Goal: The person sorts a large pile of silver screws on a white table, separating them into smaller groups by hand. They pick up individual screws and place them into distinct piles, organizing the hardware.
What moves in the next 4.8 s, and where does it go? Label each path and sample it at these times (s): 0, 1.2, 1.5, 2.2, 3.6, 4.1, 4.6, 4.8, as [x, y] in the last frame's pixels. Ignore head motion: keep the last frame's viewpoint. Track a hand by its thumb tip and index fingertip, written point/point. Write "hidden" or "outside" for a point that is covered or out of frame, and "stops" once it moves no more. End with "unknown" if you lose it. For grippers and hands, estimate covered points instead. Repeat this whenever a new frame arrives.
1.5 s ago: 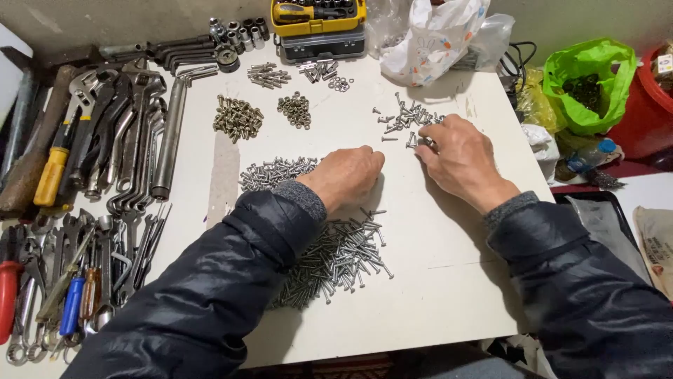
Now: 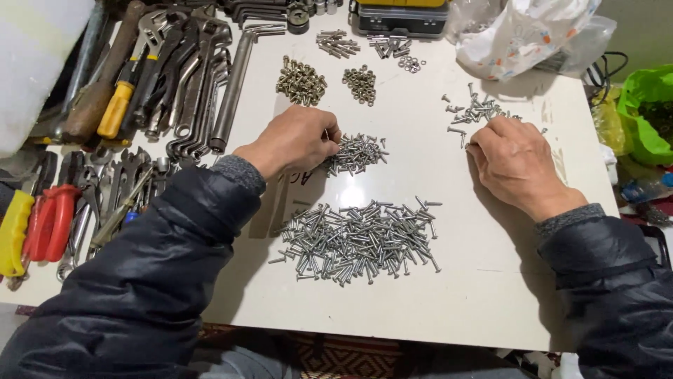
small bunch of long silver screws: hidden hidden [462, 132] [450, 155] [443, 157] [429, 174] stops
left hand: [340, 150]/[337, 146] [342, 150]/[342, 144] [352, 159]/[349, 154] [357, 171]/[355, 167] [357, 177]/[357, 173] [356, 180]/[357, 175] stops
right hand: [474, 146]/[483, 147] [482, 136]/[473, 124] [466, 138]/[463, 131] [459, 166]/[459, 147] [446, 158]/[441, 149] [434, 176]/[430, 172] [433, 178]/[420, 171] [440, 177]/[425, 169]

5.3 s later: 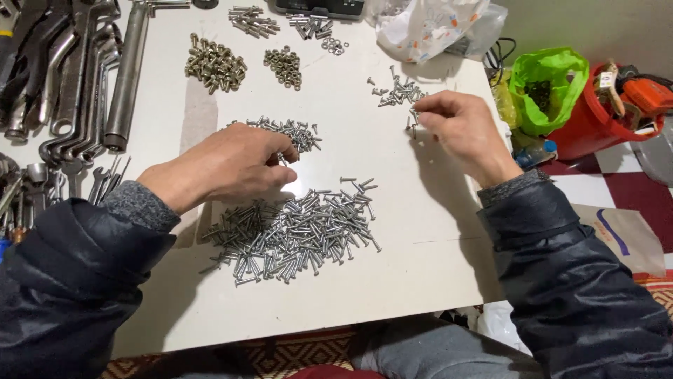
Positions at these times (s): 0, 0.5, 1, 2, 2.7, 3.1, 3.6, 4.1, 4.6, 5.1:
long silver screw: hidden hidden hidden [392, 114] [385, 130] [341, 185] hidden hidden hidden hidden
left hand: [291, 176]/[291, 170] [292, 173]/[293, 171] [293, 175]/[293, 170] [286, 178]/[283, 180] [280, 188]/[278, 187] [281, 189]/[275, 190] [282, 185]/[277, 185] [288, 187]/[285, 185] stops
right hand: [422, 119]/[416, 105] [416, 137]/[420, 131] [411, 119]/[412, 121] [397, 117]/[398, 113] [392, 137]/[390, 121] [347, 192]/[343, 185] [435, 117]/[428, 102] [433, 122]/[426, 108] [436, 121]/[431, 111] [430, 125]/[425, 117]

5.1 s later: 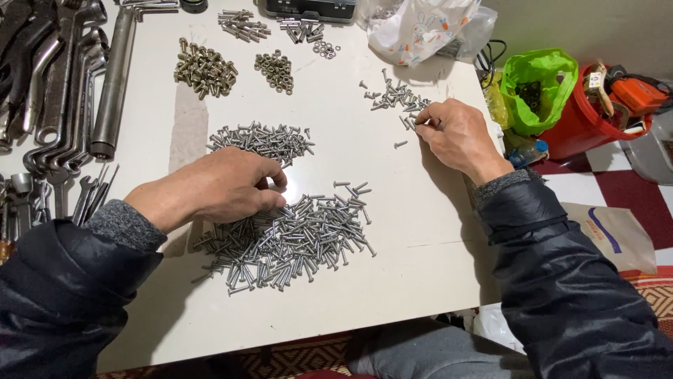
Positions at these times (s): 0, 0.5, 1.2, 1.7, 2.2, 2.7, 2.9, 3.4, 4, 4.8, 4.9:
small bunch of silver screws: hidden hidden hidden hidden hidden hidden hidden [439, 115] [434, 108] [415, 154] [412, 153]
left hand: [285, 196]/[278, 193] [282, 195]/[280, 194] [277, 201]/[276, 198] [290, 203]/[286, 202] [291, 204]/[285, 201] [288, 206]/[286, 201] [288, 206]/[286, 202] [288, 208]/[286, 205] [293, 203]/[288, 202] stops
right hand: [422, 128]/[417, 120] [384, 125]/[383, 123] [358, 129]/[354, 113] [426, 123]/[423, 112] [418, 121]/[416, 117] [401, 135]/[395, 127] [401, 150]/[396, 143] [392, 147]/[388, 138] [425, 115]/[438, 96] [419, 148]/[415, 147] [424, 148]/[421, 147]

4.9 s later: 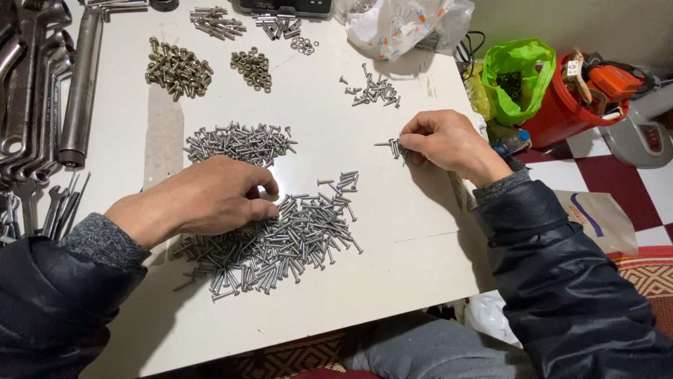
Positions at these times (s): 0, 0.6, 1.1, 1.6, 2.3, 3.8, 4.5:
small bunch of silver screws: [394, 147] [397, 150] [385, 155] [383, 160] [353, 180] [362, 179] hidden
left hand: [274, 205]/[272, 202] [277, 205]/[275, 202] [279, 205]/[275, 200] [280, 201]/[278, 200] [279, 197]/[280, 195] [313, 199]/[312, 190] [390, 229]/[378, 176]
right hand: [405, 141]/[402, 141] [411, 156]/[408, 147] [397, 164]/[387, 146] [398, 157]/[390, 134] [360, 167]/[359, 147] [384, 102]/[382, 84] [400, 129]/[406, 101]

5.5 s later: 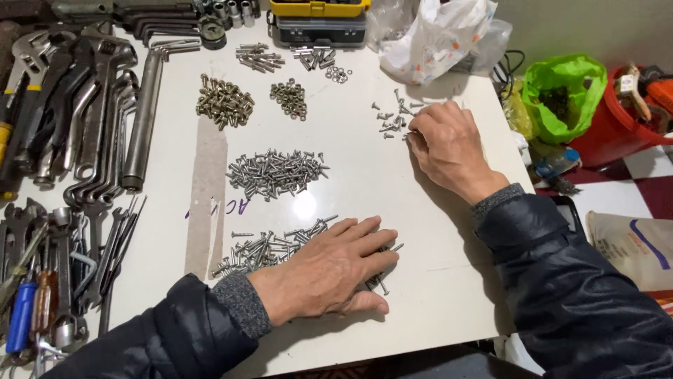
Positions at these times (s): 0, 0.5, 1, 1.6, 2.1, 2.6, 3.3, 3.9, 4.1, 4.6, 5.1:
thin silver screw: [407, 136] [470, 19] hidden hidden hidden hidden hidden hidden hidden hidden hidden
left hand: [387, 315]/[392, 260] [386, 301]/[394, 245] [387, 289]/[390, 244] [383, 284]/[386, 247] [372, 196]/[379, 182] [376, 189]/[379, 185] [385, 150]/[386, 137] [380, 129]/[380, 128] [378, 133]/[376, 132] [376, 135]/[374, 134] [375, 137]/[380, 134]
right hand: [414, 134]/[416, 133] [479, 19]/[482, 20] [458, 48]/[457, 45] [404, 120]/[397, 119] [404, 125]/[397, 121] [406, 142]/[400, 136] [435, 139]/[430, 127] [442, 144]/[436, 132] [443, 142]/[436, 131] [435, 145]/[431, 134] [436, 148]/[437, 133]

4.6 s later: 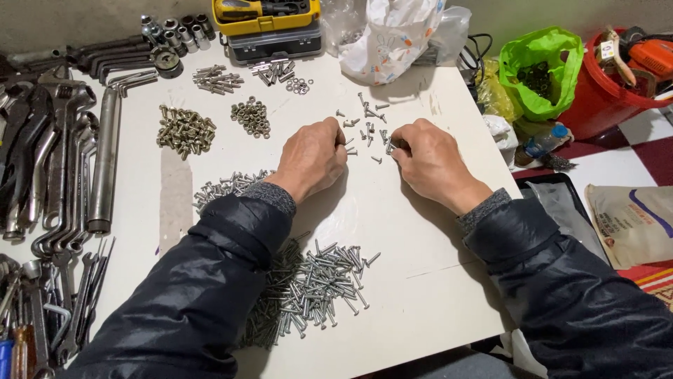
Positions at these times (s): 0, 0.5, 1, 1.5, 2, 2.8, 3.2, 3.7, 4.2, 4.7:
short silver screw: [351, 153] [351, 150] [355, 156] [352, 180] [347, 213] [324, 261] [332, 260] hidden hidden hidden
silver screw: hidden [398, 146] [393, 151] [394, 156] [388, 189] [333, 259] [338, 253] hidden hidden hidden
left hand: [338, 147]/[337, 145] [338, 149]/[345, 144] [344, 158]/[343, 159] [345, 166]/[347, 161] [339, 223]/[347, 215] [322, 264]/[329, 245] [322, 255]/[327, 256] [353, 199]/[353, 198] [402, 160]/[380, 161] [396, 151]/[393, 146]
right hand: [399, 149]/[395, 138] [401, 152]/[401, 136] [402, 156]/[399, 151] [400, 158]/[402, 161] [393, 199]/[388, 200] [336, 256]/[333, 252] [342, 227]/[339, 235] [406, 189]/[402, 188] [409, 198]/[400, 195] [409, 197]/[402, 195]

